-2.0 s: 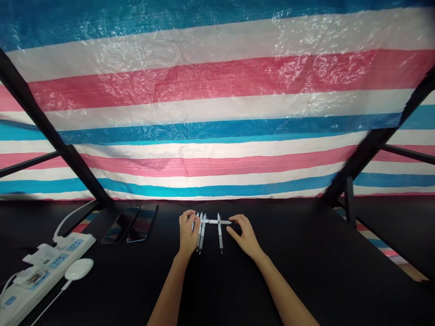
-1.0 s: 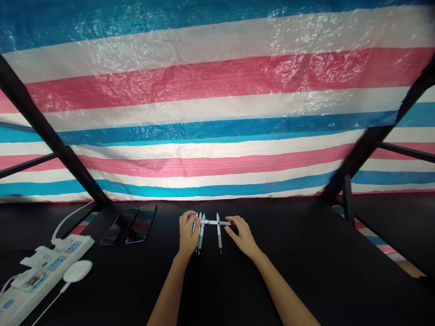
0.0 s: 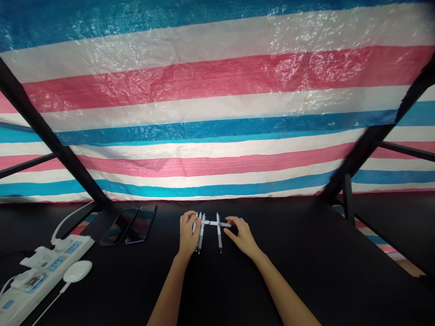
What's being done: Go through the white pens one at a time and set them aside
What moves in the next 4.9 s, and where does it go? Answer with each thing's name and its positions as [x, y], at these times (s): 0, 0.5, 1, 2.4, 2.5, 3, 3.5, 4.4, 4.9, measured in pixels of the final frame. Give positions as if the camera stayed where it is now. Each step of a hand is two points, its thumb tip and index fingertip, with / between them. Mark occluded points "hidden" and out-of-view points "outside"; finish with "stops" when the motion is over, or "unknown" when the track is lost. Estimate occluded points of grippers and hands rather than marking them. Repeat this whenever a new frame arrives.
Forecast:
left hand: [198, 218]/[200, 222] [197, 217]/[199, 222] [191, 217]/[192, 224] [187, 217]/[188, 225] [188, 216]/[188, 225] [189, 217]/[190, 225] [194, 217]/[195, 226] [201, 218]/[201, 225] [201, 218]/[202, 225]

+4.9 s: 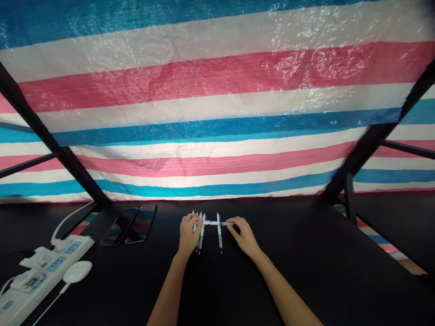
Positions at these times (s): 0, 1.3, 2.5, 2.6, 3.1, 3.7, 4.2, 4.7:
right hand: [228, 224]/[225, 223] [229, 222]/[226, 224] [230, 222]/[229, 228] [231, 221]/[230, 227] [229, 222]/[228, 225] [228, 223]/[226, 226] [229, 223]/[228, 232] [225, 226]/[229, 238]

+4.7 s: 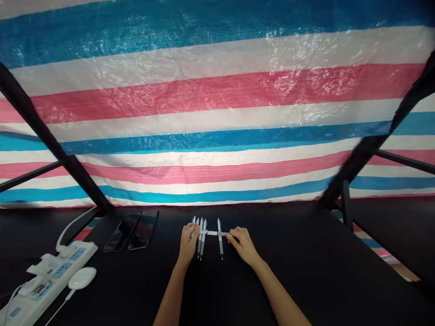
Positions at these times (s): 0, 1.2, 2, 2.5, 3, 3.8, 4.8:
white pen with grey grip: [220, 239] [220, 239] [220, 239] [225, 236] [224, 225] [217, 232] [219, 230]
left hand: [198, 226]/[201, 234] [198, 223]/[196, 224] unknown
right hand: [226, 233]/[229, 244] [228, 232]/[224, 232] [204, 258]/[202, 256] [224, 242]/[222, 243] [231, 225]/[227, 225] [229, 229]/[226, 221] [231, 231]/[230, 224]

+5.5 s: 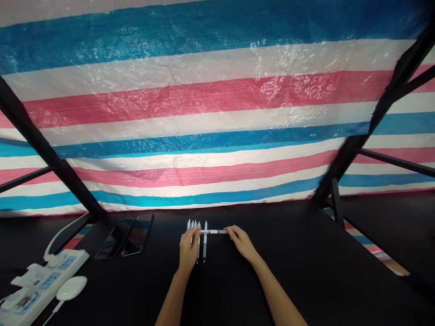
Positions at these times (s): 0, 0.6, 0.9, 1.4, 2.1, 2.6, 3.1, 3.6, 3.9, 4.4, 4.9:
left hand: [198, 230]/[201, 228] [198, 230]/[201, 229] [197, 230]/[200, 230] [187, 227]/[190, 229] [187, 227]/[191, 230] [191, 227]/[194, 230] [198, 230]/[200, 230] [201, 234]/[202, 232] [201, 233]/[202, 232] [199, 233]/[199, 232] [199, 232]/[199, 233]
right hand: [228, 228]/[224, 231] [226, 232]/[223, 231] [225, 233]/[224, 234] [231, 225]/[229, 226] [232, 224]/[229, 225] [230, 225]/[229, 226] [228, 228]/[226, 229] [228, 229]/[226, 230] [228, 227]/[229, 241] [227, 228]/[229, 238] [227, 229]/[227, 236]

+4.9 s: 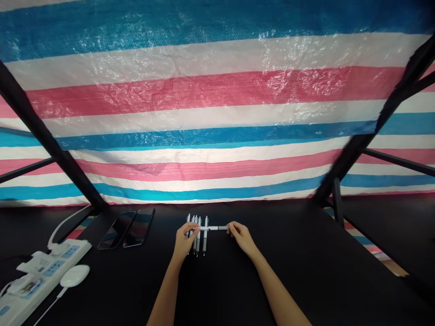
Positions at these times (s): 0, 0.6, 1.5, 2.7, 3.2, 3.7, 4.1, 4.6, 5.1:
white pen with grey grip: [213, 228] [212, 227] [213, 229] [234, 228] [237, 237] [235, 237] [236, 238] [226, 231] [210, 231]
right hand: [228, 224]/[227, 231] [225, 229]/[225, 232] [226, 227]/[228, 238] [236, 207]/[233, 213] [242, 213]/[245, 227] [238, 213]/[241, 226] [240, 213]/[243, 226] [236, 211]/[228, 212] [212, 235]/[211, 214]

